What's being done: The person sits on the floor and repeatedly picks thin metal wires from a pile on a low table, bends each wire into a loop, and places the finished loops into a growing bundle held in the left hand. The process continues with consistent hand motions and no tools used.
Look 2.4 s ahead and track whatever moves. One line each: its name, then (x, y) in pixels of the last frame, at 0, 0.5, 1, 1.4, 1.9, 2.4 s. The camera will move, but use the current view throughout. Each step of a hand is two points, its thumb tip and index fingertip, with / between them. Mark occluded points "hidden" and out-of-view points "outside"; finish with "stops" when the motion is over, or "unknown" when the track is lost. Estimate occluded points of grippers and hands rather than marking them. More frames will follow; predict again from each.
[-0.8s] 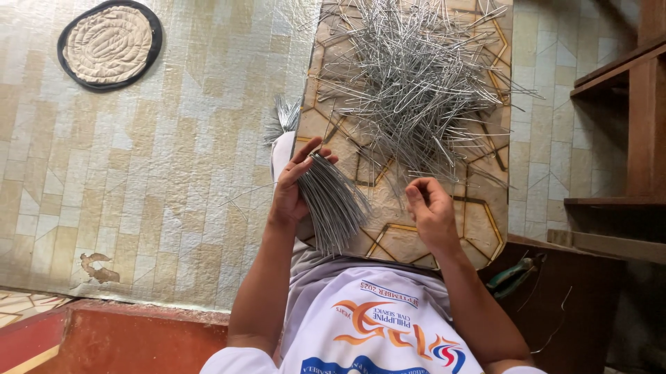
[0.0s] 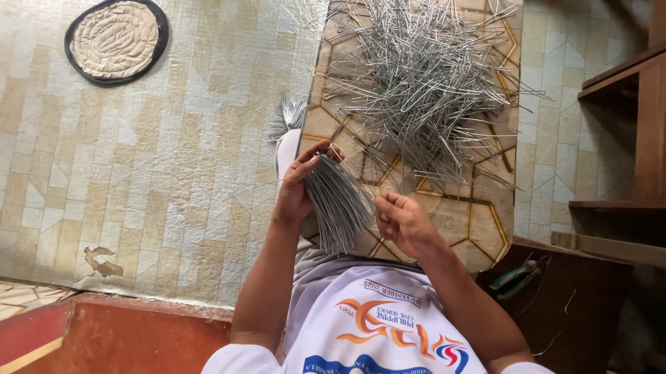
right hand: (379, 199)/(376, 203) (366, 216)/(365, 222) (394, 191)/(380, 178) (383, 154)/(365, 148) (410, 139)/(407, 138) (418, 151)/(419, 152)

